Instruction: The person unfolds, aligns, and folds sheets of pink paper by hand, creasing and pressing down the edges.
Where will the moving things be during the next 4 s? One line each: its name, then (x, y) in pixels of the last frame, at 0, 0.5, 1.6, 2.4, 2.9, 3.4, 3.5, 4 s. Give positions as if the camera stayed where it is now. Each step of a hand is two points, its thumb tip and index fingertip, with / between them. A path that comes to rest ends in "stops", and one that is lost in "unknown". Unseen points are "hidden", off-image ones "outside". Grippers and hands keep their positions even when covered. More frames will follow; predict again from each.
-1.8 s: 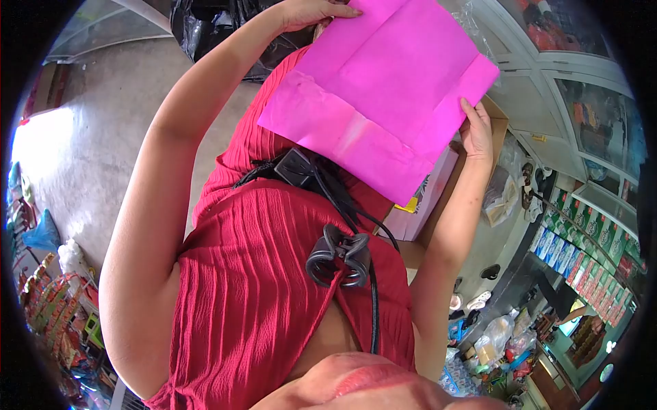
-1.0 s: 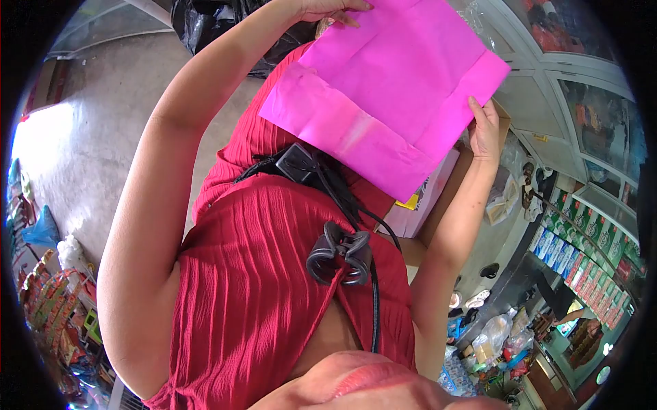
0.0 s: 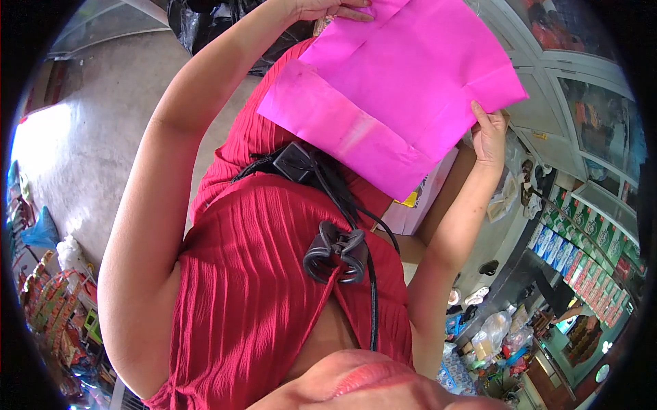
large bright pink paper sheet: (388, 85) (379, 93) (363, 102) (358, 97) (365, 96) (367, 97) (366, 96) (373, 100)
left hand: (369, 1)/outside (362, 6)/outside (349, 34)/(359, 2) (329, 2)/outside (336, 125)/(367, 90) (337, 127)/(368, 99) (336, 127)/(368, 98) unknown
right hand: (474, 103)/(476, 92) (474, 114)/(472, 101) (459, 122)/(454, 110) (393, 46)/(409, 39) (388, 43)/(409, 44) (395, 42)/(418, 42) (437, 46)/(451, 47) (466, 113)/(465, 113)

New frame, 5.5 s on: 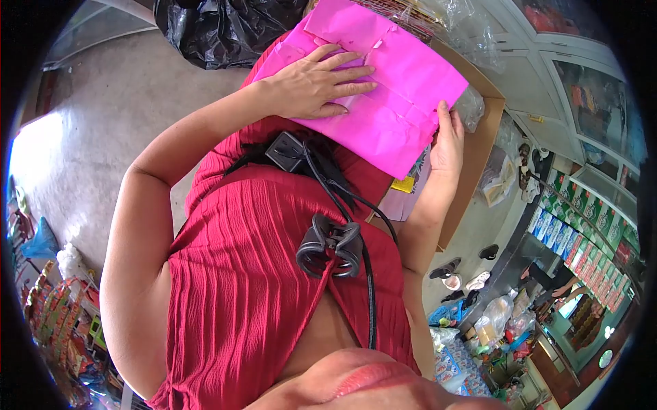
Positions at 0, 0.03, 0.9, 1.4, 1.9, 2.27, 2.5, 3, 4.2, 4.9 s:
large bright pink paper sheet: (365, 84) (366, 84) (361, 80) (354, 76) (356, 74) (360, 75) (360, 74) (357, 74) (364, 78) (361, 80)
right hand: (441, 101)/(436, 95) (442, 100)/(436, 96) (439, 99)/(437, 103) (426, 105)/(433, 89) (427, 106)/(434, 90) (433, 104)/(434, 93) (438, 103)/(437, 93) (432, 108)/(434, 95) (441, 118)/(436, 112) (441, 125)/(438, 115)

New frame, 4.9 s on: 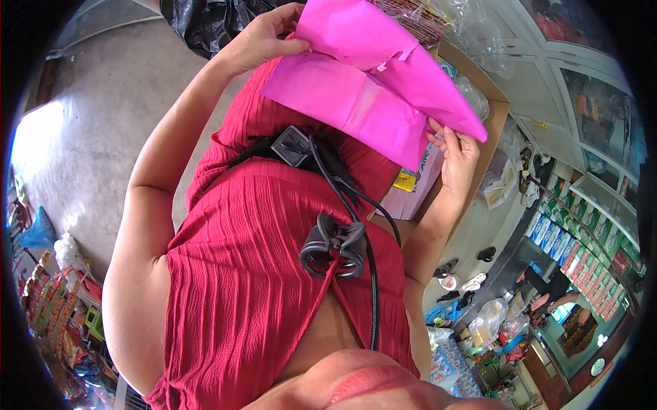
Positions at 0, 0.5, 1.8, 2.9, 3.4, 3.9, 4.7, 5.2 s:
large bright pink paper sheet: (370, 78) (366, 82) (351, 103) (353, 98) (356, 98) (377, 96) (348, 86) (335, 78)
left hand: (310, 44)/(326, 14) (313, 35)/(327, 11) (287, 49)/(289, 35) (324, 82)/(344, 44) (306, 78)/(319, 34) (318, 7)/outside (282, 48)/(281, 6) (266, 49)/(256, 18)
right hand: (447, 127)/(444, 116) (444, 128)/(444, 115) (430, 155)/(419, 135) (365, 151)/(358, 123) (382, 148)/(367, 118) (432, 112)/(424, 85) (467, 136)/(464, 129) (396, 180)/(393, 181)

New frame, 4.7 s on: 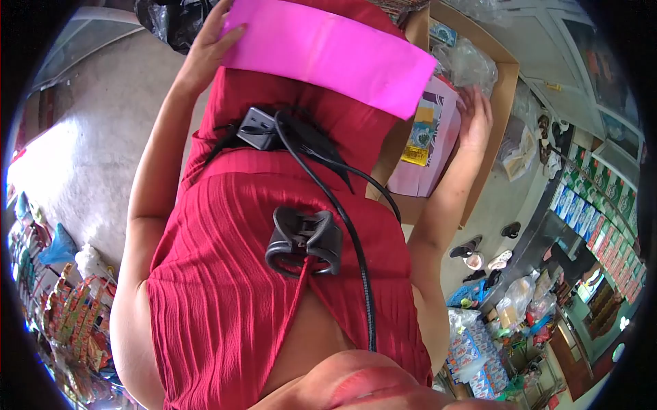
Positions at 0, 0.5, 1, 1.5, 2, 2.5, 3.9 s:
large bright pink paper sheet: (323, 53) (311, 49) (323, 53) (353, 61) (270, 34) hidden (331, 58)
purple patterned paper bundle with gold foil: (423, 127) (423, 127) (421, 120) (526, 176) (317, 47) (294, 49) (322, 52)
left hand: (244, 29)/outside (227, 33)/(216, 7) (235, 32)/(227, 6) (268, 32)/(266, 0) (256, 36)/(257, 5) (254, 27)/(253, 5) (242, 22)/(256, 9)
right hand: (473, 96)/(470, 91) (409, 155)/(406, 157) (409, 131)/(408, 132) (530, 210)/(533, 205) (457, 129)/(457, 120) (418, 96)/(424, 92) (400, 94)/(432, 86)

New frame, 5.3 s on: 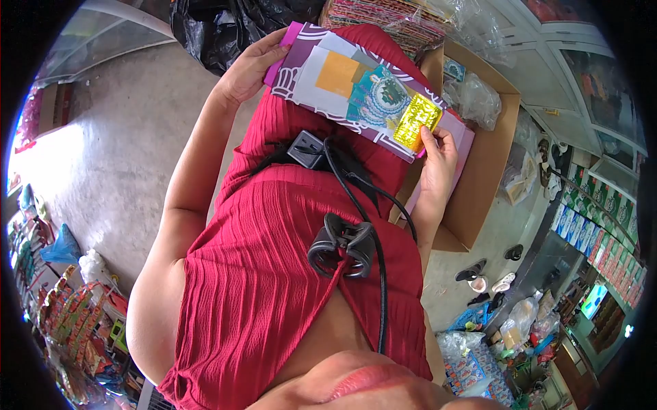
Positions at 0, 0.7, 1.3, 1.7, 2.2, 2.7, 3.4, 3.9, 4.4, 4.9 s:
large bright pink paper sheet: hidden (352, 92) (362, 94) (364, 96) (364, 85) (360, 85) (366, 92) (369, 85) stops
purple patterned paper bundle with gold foil: hidden (358, 92) (465, 157) (450, 160) (447, 149) stops

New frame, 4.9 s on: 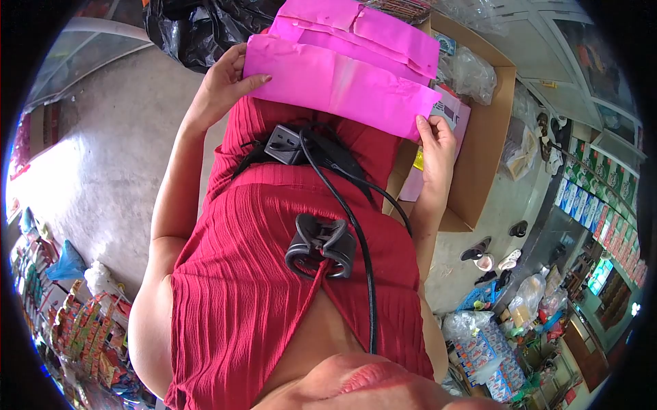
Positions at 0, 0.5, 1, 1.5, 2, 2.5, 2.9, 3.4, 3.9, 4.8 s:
large bright pink paper sheet: (346, 64) (344, 69) (343, 70) (341, 61) (343, 62) (342, 60) (354, 50) (353, 50) stops
left hand: (264, 74)/(265, 47) (248, 73)/(252, 60) (246, 70)/(235, 70) (243, 69)/(236, 68) (249, 66)/(245, 57) (255, 62)/(252, 54) (252, 45)/(247, 37) (267, 44)/(262, 35) (269, 48)/(260, 32) (269, 67)/(268, 36)
right hand: (419, 117)/(419, 123) (417, 125)/(417, 135) (416, 128)/(415, 136) (414, 121)/(417, 132) (415, 122)/(418, 132) (412, 120)/(415, 127) (437, 116)/(437, 120) (426, 110)/(429, 114) (423, 109)/(428, 113) (421, 107)/(425, 110)

